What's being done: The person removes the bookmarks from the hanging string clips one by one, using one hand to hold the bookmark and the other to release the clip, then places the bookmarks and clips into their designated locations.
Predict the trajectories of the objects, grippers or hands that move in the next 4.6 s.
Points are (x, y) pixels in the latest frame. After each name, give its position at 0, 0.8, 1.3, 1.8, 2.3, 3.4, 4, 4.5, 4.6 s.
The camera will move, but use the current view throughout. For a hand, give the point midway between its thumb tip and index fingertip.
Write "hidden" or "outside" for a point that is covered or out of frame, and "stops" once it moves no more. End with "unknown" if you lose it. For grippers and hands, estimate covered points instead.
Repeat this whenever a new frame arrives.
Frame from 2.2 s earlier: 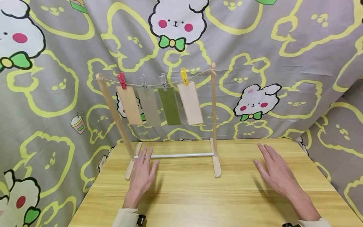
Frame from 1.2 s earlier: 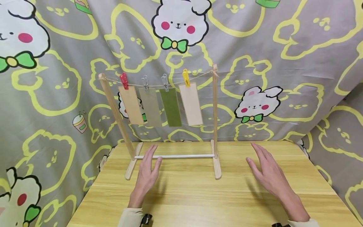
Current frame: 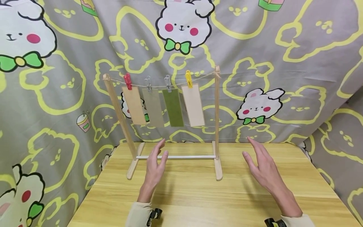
left hand: (166, 146) (169, 142) (172, 140) (173, 138) (176, 137) (182, 129) (184, 127) (184, 123) (185, 122)
right hand: (247, 145) (243, 140) (240, 139) (236, 137) (232, 136) (226, 130) (222, 127) (219, 123) (218, 122)

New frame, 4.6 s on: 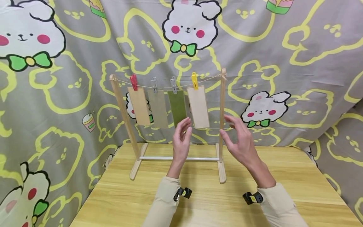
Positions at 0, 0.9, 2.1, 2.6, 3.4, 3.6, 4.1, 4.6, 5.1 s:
left hand: (190, 124) (196, 123) (198, 124) (196, 125) stops
right hand: (224, 124) (216, 119) (205, 100) (204, 92) (195, 77) (196, 75) (195, 70) (193, 73) (192, 72)

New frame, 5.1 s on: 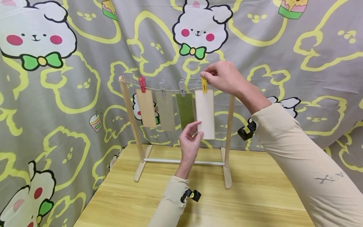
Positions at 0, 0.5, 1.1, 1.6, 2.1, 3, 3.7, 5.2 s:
cream white bookmark: (205, 114) (206, 114) (206, 116) (205, 116) (203, 119) (205, 124) (207, 129) (210, 141)
yellow clothespin: (204, 84) (205, 85) (206, 82) (204, 76) (204, 72) (216, 84) (222, 95) (247, 127)
left hand: (202, 128) (202, 128) (203, 129) (202, 130) (201, 133) (202, 138) (203, 143) (206, 155)
right hand: (202, 75) (202, 76) (204, 71) (203, 64) (206, 65) (218, 78) (225, 89) (253, 123)

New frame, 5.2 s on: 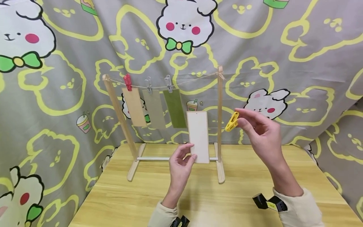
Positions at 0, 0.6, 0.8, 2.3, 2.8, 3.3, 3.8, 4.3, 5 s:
cream white bookmark: (199, 137) (201, 143) (199, 142) (204, 149) (203, 153) (205, 159) (204, 163) (205, 165) (206, 168)
yellow clothespin: (232, 122) (234, 134) (233, 138) (243, 146) (244, 148) (245, 150) (244, 152) (244, 155) (243, 156)
left hand: (195, 151) (199, 157) (197, 157) (201, 162) (200, 164) (201, 170) (201, 174) (201, 176) (202, 178)
right hand: (239, 117) (240, 130) (239, 134) (249, 144) (248, 144) (248, 145) (247, 149) (246, 150) (245, 152)

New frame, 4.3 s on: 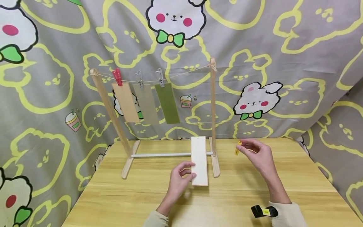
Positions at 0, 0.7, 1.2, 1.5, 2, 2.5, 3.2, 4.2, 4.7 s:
cream white bookmark: (199, 161) (200, 163) (202, 165) (203, 167) (203, 171) (204, 175) (204, 177) (204, 178) (207, 179)
yellow clothespin: (238, 149) (237, 150) (237, 153) (237, 155) (237, 157) (237, 161) (235, 165) (234, 169) (233, 170)
left hand: (196, 172) (197, 174) (198, 176) (199, 177) (199, 180) (201, 184) (201, 186) stops
right hand: (240, 144) (240, 146) (238, 148) (238, 149) (238, 151) (237, 154) (233, 158) (232, 164) (231, 165)

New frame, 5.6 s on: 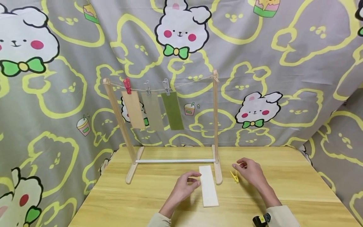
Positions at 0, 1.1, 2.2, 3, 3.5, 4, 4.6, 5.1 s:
left hand: (201, 181) (195, 164) (179, 151) (169, 136) (168, 132) (169, 128) stops
right hand: (236, 166) (233, 156) (221, 144) (216, 134) (210, 128) (207, 124) (199, 120) (194, 117)

